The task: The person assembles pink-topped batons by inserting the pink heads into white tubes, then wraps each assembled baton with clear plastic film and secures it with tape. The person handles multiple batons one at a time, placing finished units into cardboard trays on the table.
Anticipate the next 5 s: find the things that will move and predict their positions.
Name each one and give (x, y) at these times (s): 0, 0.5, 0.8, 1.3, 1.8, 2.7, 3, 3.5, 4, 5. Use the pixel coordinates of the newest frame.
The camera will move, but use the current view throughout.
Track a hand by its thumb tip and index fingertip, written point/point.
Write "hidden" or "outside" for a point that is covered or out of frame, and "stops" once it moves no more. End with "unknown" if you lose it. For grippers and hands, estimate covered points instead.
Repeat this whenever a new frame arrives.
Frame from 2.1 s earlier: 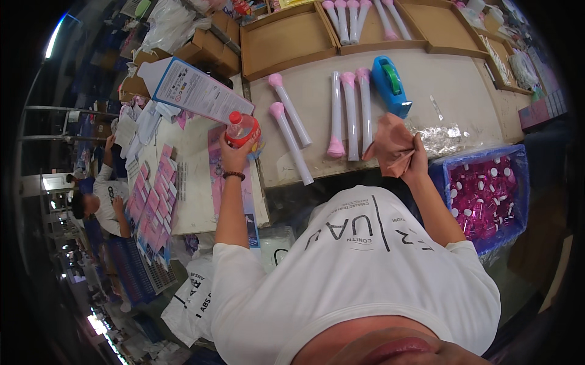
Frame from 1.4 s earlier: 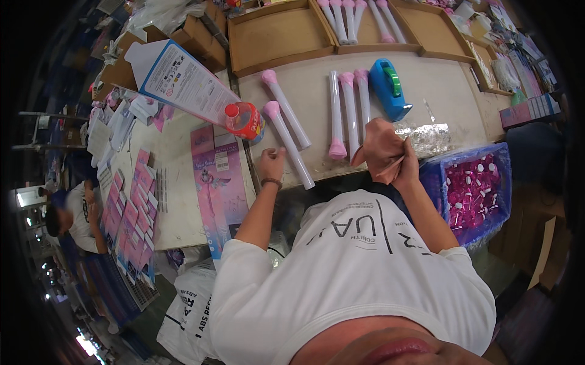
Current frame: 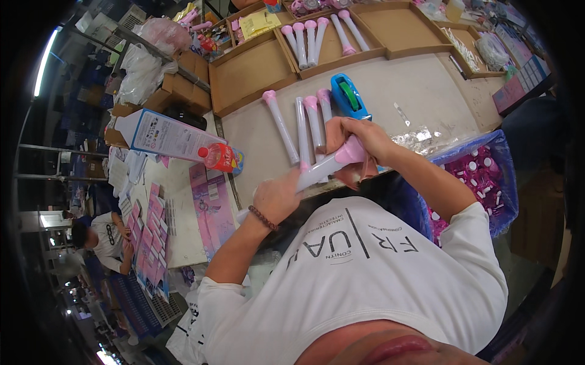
brownish-pink wiping cloth: (350, 160) (321, 184) (328, 117) (328, 148) (317, 97) (308, 127) (301, 146) (310, 141) (327, 186) (308, 198)
white baton with pink head: (315, 173) (289, 212) (292, 183) (299, 192) (302, 144) (311, 134) (312, 115) (313, 116) (241, 144) (267, 147)
left hand: (301, 190)/(295, 179) (305, 229)/(303, 223) (316, 203)/(313, 200) (317, 207)/(320, 196) (318, 161)/(306, 151) (337, 189)/(333, 189) (323, 175)/(322, 167) (323, 174)/(318, 152) (216, 116)/(231, 108) (253, 122)/(276, 110)
right hand: (344, 122)/(336, 138) (338, 194)/(320, 188) (333, 132)/(316, 120) (337, 115)/(326, 132) (345, 82)/(329, 82) (305, 103)/(298, 102) (296, 133)/(296, 125) (300, 118)/(303, 120) (319, 170)/(317, 165) (316, 156)/(305, 170)

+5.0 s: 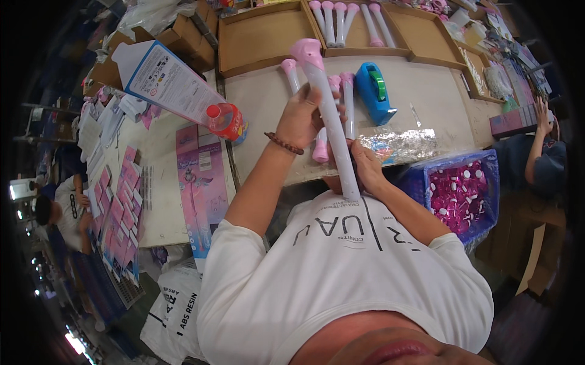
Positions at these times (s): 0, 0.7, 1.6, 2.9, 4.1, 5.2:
brownish-pink wiping cloth: (338, 181) (331, 183) (387, 61) (345, 138) (320, 113) (417, 84)
white baton with pink head: (331, 119) (324, 109) (372, 23) (361, 25) stops
white baton with pink head: (293, 82) (293, 82) (293, 82) (320, 180) (305, 130) (392, 110)
left hand: (308, 85)/(325, 81) (285, 112)/(290, 112) (296, 149)/(296, 152) (325, 201)/(326, 196) (312, 140)/(305, 125) (360, 154)/(347, 147)
right hand: (357, 139)/(337, 150) (354, 141)/(331, 149) (399, 38)/(384, 44) (358, 159)/(342, 154) (344, 84)/(325, 87) (460, 74)/(444, 60)

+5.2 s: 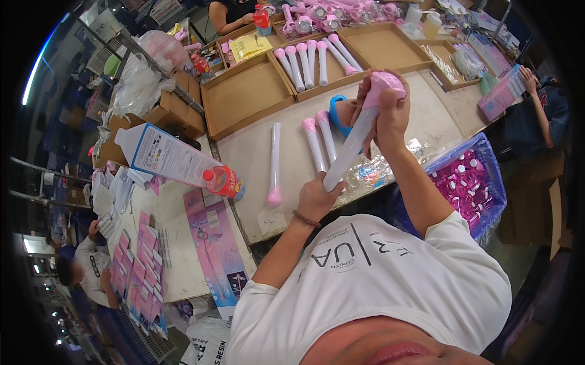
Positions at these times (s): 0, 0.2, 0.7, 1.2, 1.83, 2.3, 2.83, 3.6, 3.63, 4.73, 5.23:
brownish-pink wiping cloth: (358, 109) (355, 133) (338, 195) (332, 212) (349, 212) (375, 161) (370, 107) (345, 129) (346, 127) (435, 211) (401, 182)
white baton with pink head: (356, 137) (358, 136) (314, 145) (247, 176) (281, 171) (342, 105) (334, 53) stops
white baton with pink head: (275, 165) (275, 165) (275, 165) (275, 165) (275, 165) (275, 165) (284, 152) (282, 161) (280, 164) (487, 185) (494, 169)
left hand: (342, 186)/(329, 182) (351, 184)/(338, 180) (311, 207)/(310, 169) (230, 179)/(248, 149) (277, 159)/(284, 153) (295, 162)/(282, 155) (286, 179)/(273, 176) (298, 171)/(309, 155) (301, 172)/(309, 155) (388, 223)/(395, 197) (358, 184)/(358, 160)
right hand: (391, 83)/(379, 74) (362, 95)/(359, 98) (316, 186)/(314, 176) (315, 189)/(316, 189) (333, 193)/(334, 191) (349, 138)/(357, 140) (369, 79)/(363, 83) (358, 109)/(346, 110) (360, 109)/(348, 110) (418, 198)/(410, 210) (392, 150)/(377, 159)

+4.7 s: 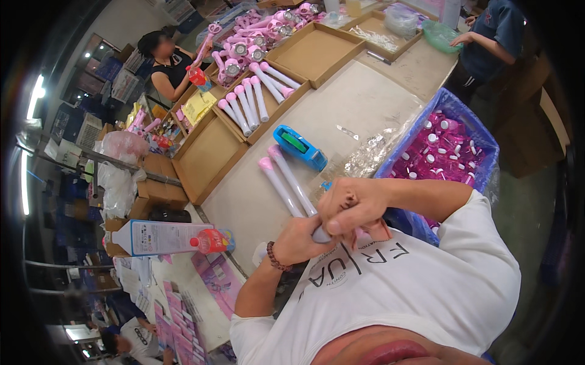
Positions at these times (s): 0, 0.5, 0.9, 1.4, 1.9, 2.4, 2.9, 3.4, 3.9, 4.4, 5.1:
brownish-pink wiping cloth: (364, 228) (314, 213) (293, 207) (286, 181) (283, 229) (271, 211) (305, 208) (315, 217) (315, 234) (320, 199) (302, 113)
white baton with pink head: (323, 232) (297, 216) (276, 203) (276, 194) (262, 202) (245, 217) (212, 255) (216, 232) (249, 187) (248, 158) (252, 89)
left hand: (337, 244)/(336, 217) (301, 215)/(290, 195) (301, 197)/(281, 178) (303, 205)/(288, 202) (309, 235)/(307, 220) (267, 213)/(257, 181) (197, 275)/(189, 253) (199, 213)/(203, 209) (247, 198)/(267, 190) (283, 204)/(288, 202) (298, 216)/(288, 215)
right hand: (330, 226)/(337, 235) (287, 190)/(281, 202) (278, 172)/(275, 179) (297, 122)/(276, 141) (257, 211)/(256, 202) (263, 221)/(267, 206) (285, 189)/(290, 203) (293, 203)/(304, 207) (295, 213)/(301, 217) (300, 190)/(303, 186) (276, 96)/(283, 104)

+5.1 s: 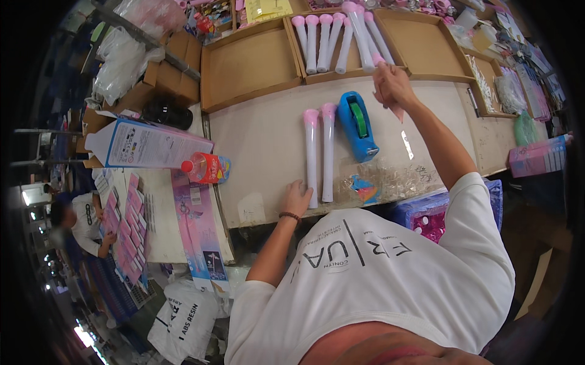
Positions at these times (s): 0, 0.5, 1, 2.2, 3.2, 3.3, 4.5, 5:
brownish-pink wiping cloth: (391, 103) (368, 115) (337, 133) (315, 169) (316, 174) (324, 168) (293, 141) (275, 190)
white baton with pink head: (312, 158) (304, 150) (289, 179) (283, 186) (303, 159) (309, 160) (308, 145) (293, 115)
left hand: (310, 188)/(299, 179) (311, 171)/(307, 166) (296, 195)/(290, 182) (282, 206)/(273, 198) (298, 188)/(289, 177) (298, 202)/(293, 192) (304, 219)/(293, 213) (301, 205)/(296, 199)
right hand: (379, 66)/(378, 77) (386, 95)/(379, 82) (361, 112)/(333, 103) (330, 171)/(295, 146) (332, 113)/(306, 126) (337, 108)/(311, 121) (324, 89)/(303, 109) (260, 172)/(275, 179)

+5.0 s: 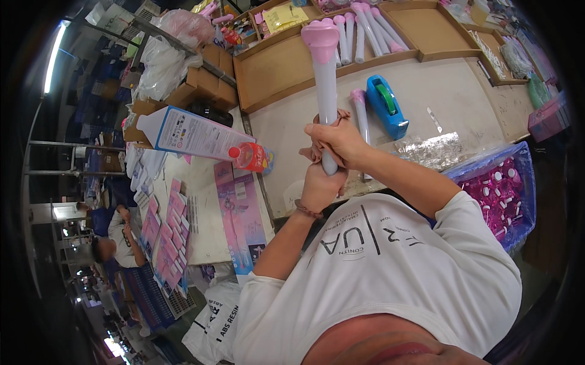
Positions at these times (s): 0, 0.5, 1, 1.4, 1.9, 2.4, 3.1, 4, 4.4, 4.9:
brownish-pink wiping cloth: (322, 146) (333, 152) (351, 161) (369, 166) (386, 171) (396, 91) (400, 97) (361, 138) (345, 140) (348, 129)
white baton with pink head: (327, 102) (326, 114) (260, 163) (394, 200) (337, 106) (348, 34) stops
white baton with pink head: (363, 128) (363, 128) (363, 128) (363, 128) (363, 128) (363, 128) (337, 146) (294, 178) (311, 150) (319, 139)
left hand: (346, 169)/(340, 166) (293, 137)/(300, 123) (264, 160)/(276, 139) (400, 195)/(402, 175) (328, 126)/(328, 122) (353, 171)/(347, 165) (354, 168)/(354, 160) (316, 187)/(313, 179) (335, 173)/(334, 166) (339, 176)/(332, 169)
right hand: (307, 129)/(321, 137) (311, 132)/(323, 137) (341, 161)/(341, 163) (350, 155)/(353, 161) (363, 156)/(372, 160) (390, 63)/(387, 66) (412, 71)/(394, 69) (335, 125)/(356, 148) (343, 95)/(329, 108) (356, 70)/(341, 83)

